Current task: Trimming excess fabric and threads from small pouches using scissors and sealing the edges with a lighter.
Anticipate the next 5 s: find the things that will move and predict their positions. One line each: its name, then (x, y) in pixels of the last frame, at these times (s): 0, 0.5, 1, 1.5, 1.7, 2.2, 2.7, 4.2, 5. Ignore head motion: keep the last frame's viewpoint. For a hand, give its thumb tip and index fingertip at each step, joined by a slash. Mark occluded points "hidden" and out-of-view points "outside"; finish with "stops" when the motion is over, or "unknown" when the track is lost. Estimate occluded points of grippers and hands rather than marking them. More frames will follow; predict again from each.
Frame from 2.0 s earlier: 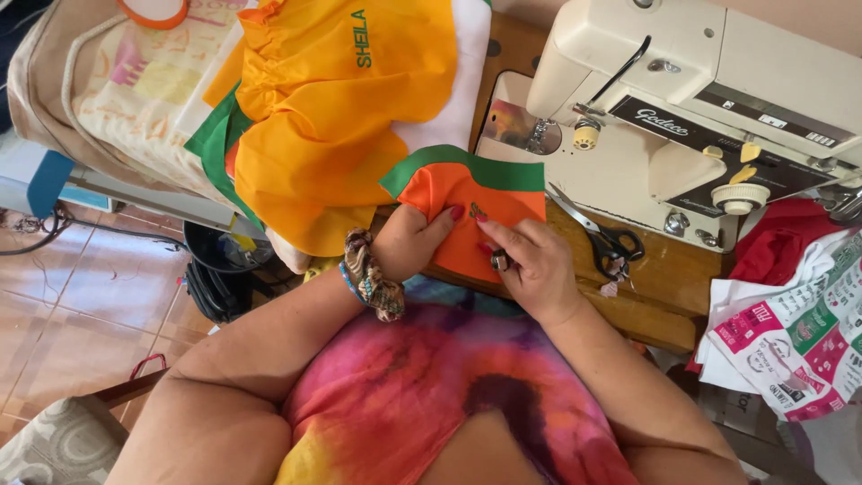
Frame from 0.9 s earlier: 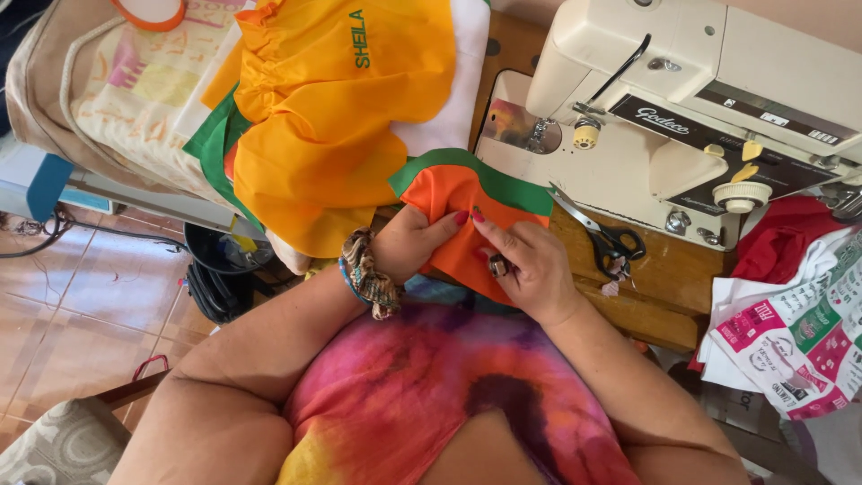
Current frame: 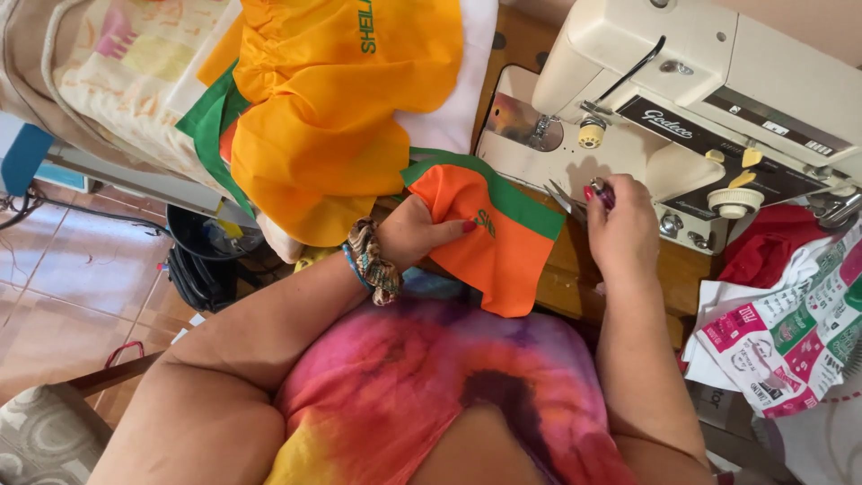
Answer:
orange SHEILA fabric piece with green band: (485, 226) (493, 224) (503, 222) (489, 223) (489, 227) (488, 226) (490, 228) (499, 233) (500, 233)
left hand: (493, 229)/(485, 211) (501, 219)/(499, 203) (487, 217)/(472, 214) (496, 221)/(472, 224) (500, 221)/(476, 230) (494, 221)/(464, 233) (490, 225)/(459, 238) (493, 252)/(497, 215) (492, 251)/(498, 213)
right hand: (595, 195)/(605, 185) (591, 202)/(596, 181) (587, 200)/(593, 180) (505, 231)/(493, 222) (504, 231)/(496, 221) (505, 230)/(494, 223) (507, 228)/(501, 224) (534, 178)/(540, 190) (534, 178)/(540, 188)

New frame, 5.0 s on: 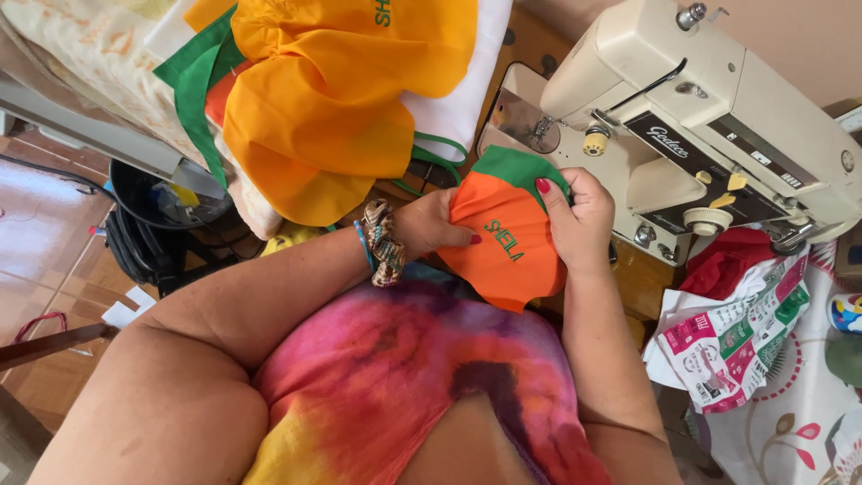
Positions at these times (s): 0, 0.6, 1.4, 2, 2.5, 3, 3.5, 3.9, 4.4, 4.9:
orange SHEILA fabric piece with green band: (504, 229) (511, 225) (477, 249) (472, 248) (494, 234) (477, 206) (467, 205) (486, 229) (452, 181) outside
left hand: (496, 246)/(502, 209) (493, 231)/(492, 219) (494, 231)/(502, 215) (491, 228)/(502, 217) (452, 240)/(415, 246) (474, 243)/(491, 210) (441, 151)/(413, 124) (467, 172)/(521, 141) (411, 111)/(461, 111) outside
right hand: (543, 178)/(548, 188) (545, 190)/(552, 199) (440, 295)/(447, 284) (441, 293)/(451, 288) (534, 177)/(536, 175) (514, 200)/(502, 164) (543, 202)/(527, 161) (545, 215)/(536, 190) (542, 212)/(534, 203) (536, 210)/(528, 199)

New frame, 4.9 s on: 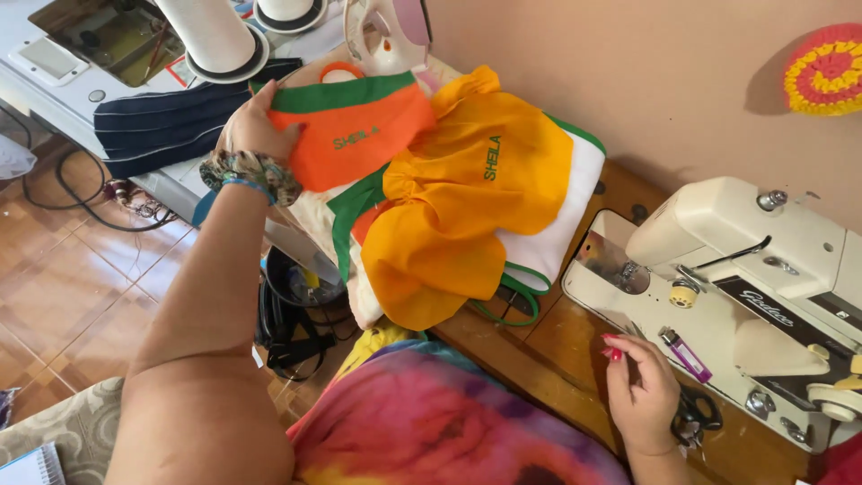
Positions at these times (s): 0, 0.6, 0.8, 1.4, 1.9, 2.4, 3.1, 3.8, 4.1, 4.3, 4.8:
orange SHEILA fabric piece with green band: (350, 129) (330, 127) stops
purple lighter: (686, 354) (683, 356) (684, 359) (700, 371) (698, 364) (573, 298) (566, 288) (557, 296) (554, 299) (551, 301) (556, 293)
yellow gathered SHEILA pouch: (458, 195) (466, 208) (457, 202) (529, 275) (511, 264) (544, 258) (616, 259) (587, 257) (584, 257) (597, 260) (597, 262)
left hand: (298, 124)/(267, 79) (437, 175)/(408, 155) (407, 149)/(400, 142) (507, 227)/(515, 206) (466, 222)/(476, 199) (454, 210)/(477, 187) (463, 216)/(483, 179) (442, 205)/(465, 179) (441, 206)/(464, 181) (454, 208)/(478, 181) (457, 211)/(482, 187)
right hand: (622, 353)/(614, 341) (685, 376)/(689, 334) (690, 366)/(695, 354) (695, 380)/(690, 354) (685, 364)/(686, 347) (566, 262)/(542, 290) (558, 269)/(541, 290) (551, 281)/(534, 292) (549, 280)/(533, 296) (549, 279)/(534, 296) (554, 276)/(537, 290)

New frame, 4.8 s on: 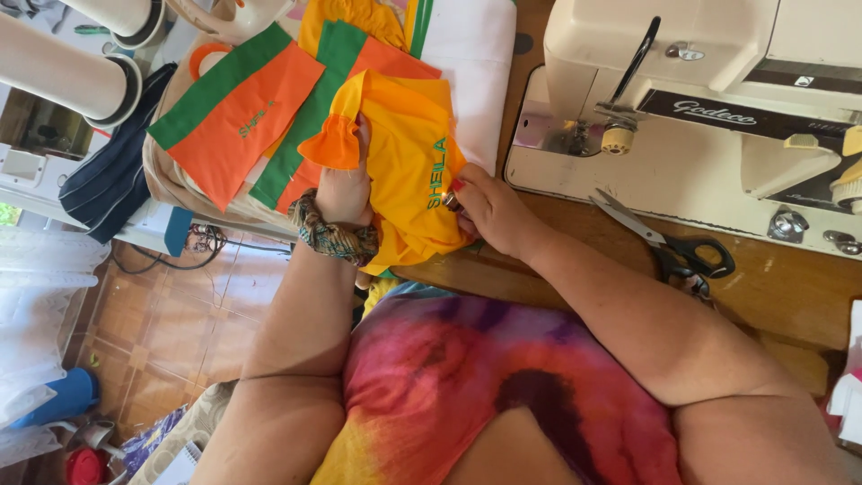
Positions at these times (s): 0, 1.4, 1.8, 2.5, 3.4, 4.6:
purple lighter: (454, 203) (468, 176) (477, 171) (484, 169) (478, 171) (488, 166)
yellow gathered SHEILA pouch: (400, 170) (410, 174) (415, 180) (422, 185) stops
left hand: (360, 151)/(368, 116) (381, 157)/(375, 119) (400, 186)/(387, 126) (382, 176)/(383, 126) (398, 184)/(384, 133) (382, 139)/(393, 139)
right hand: (458, 182)/(452, 204) (436, 198)/(465, 169) (446, 185)/(476, 163) (499, 141)/(483, 160) (496, 149)/(487, 160) (506, 147)/(485, 159)

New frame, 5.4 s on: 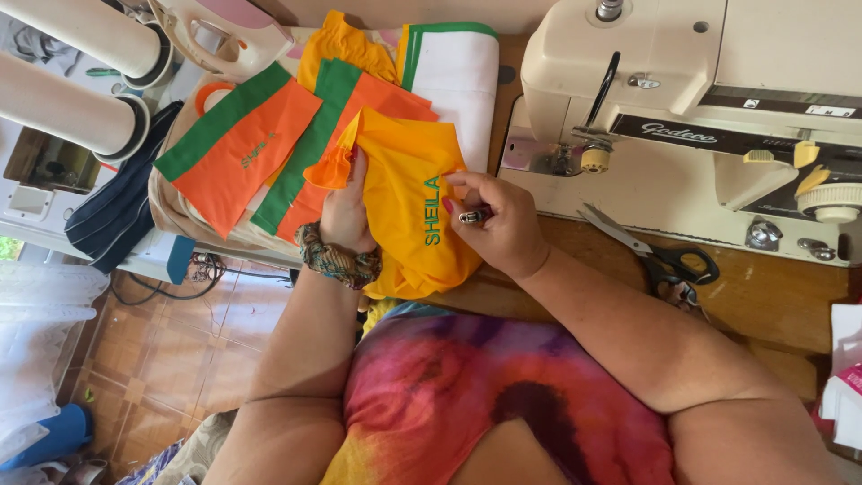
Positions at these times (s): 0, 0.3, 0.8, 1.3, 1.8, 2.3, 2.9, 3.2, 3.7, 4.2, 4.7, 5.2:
purple lighter: (475, 216) (476, 217) (485, 205) (486, 203) (475, 188) (472, 184) (475, 176) (493, 196) (492, 194) (491, 197) (485, 187) (530, 195)
yellow gathered SHEILA pouch: (409, 202) (410, 202) (419, 210) (423, 212) (415, 207) (424, 212) (421, 209) (427, 211) (429, 212) (428, 212) (427, 215) (450, 237)
left hand: (361, 150)/(379, 148) (361, 149)/(379, 145) (378, 157)/(400, 152) (378, 162)/(402, 159) (372, 166)/(389, 164) (398, 169)/(410, 157) (362, 159)/(393, 153) (375, 167)/(415, 160) (376, 172)/(420, 164) (376, 171)/(419, 162) (381, 159)/(425, 159) (445, 183)/(457, 184)
right hand: (448, 204)/(445, 181) (450, 204)/(446, 182) (457, 188)/(462, 175) (456, 186)/(467, 177) (484, 164)/(477, 180) (487, 168)/(481, 173) (458, 181)/(476, 164) (454, 185)/(470, 173) (453, 185)/(472, 178) (452, 185)/(471, 181) (456, 191)/(475, 127) (483, 202)/(491, 194)

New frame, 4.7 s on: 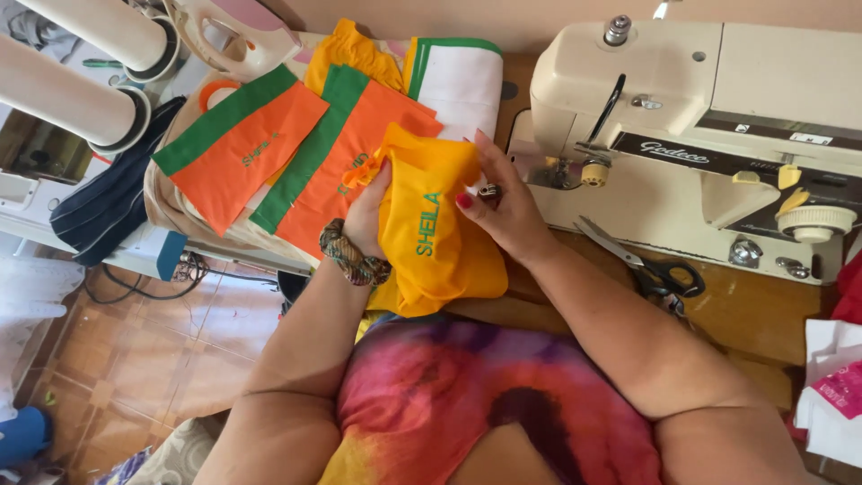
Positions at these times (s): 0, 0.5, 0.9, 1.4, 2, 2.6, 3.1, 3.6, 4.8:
purple lighter: (489, 194) (530, 204) (518, 201) (517, 209) (512, 239) (491, 223) (491, 225) (483, 225) (501, 251)
yellow gathered SHEILA pouch: (431, 218) (449, 242) (449, 249) (436, 251) (445, 255) (461, 254) (462, 254) (456, 252) (442, 257)
left hand: (389, 161)/(431, 164) (447, 189)/(457, 191) (471, 233)/(462, 205) (452, 219)/(450, 189) (432, 232)/(432, 208) (425, 271)/(427, 247) (424, 287)/(425, 261) (424, 299)/(427, 271) (468, 231)/(471, 199)
right hand: (461, 196)/(482, 136) (484, 209)/(492, 202) (471, 191)/(493, 211) (481, 212)/(482, 203) (469, 224)/(469, 213) (501, 202)/(497, 219) (502, 206)/(502, 216) (492, 208)/(492, 218) (471, 232)/(467, 216)

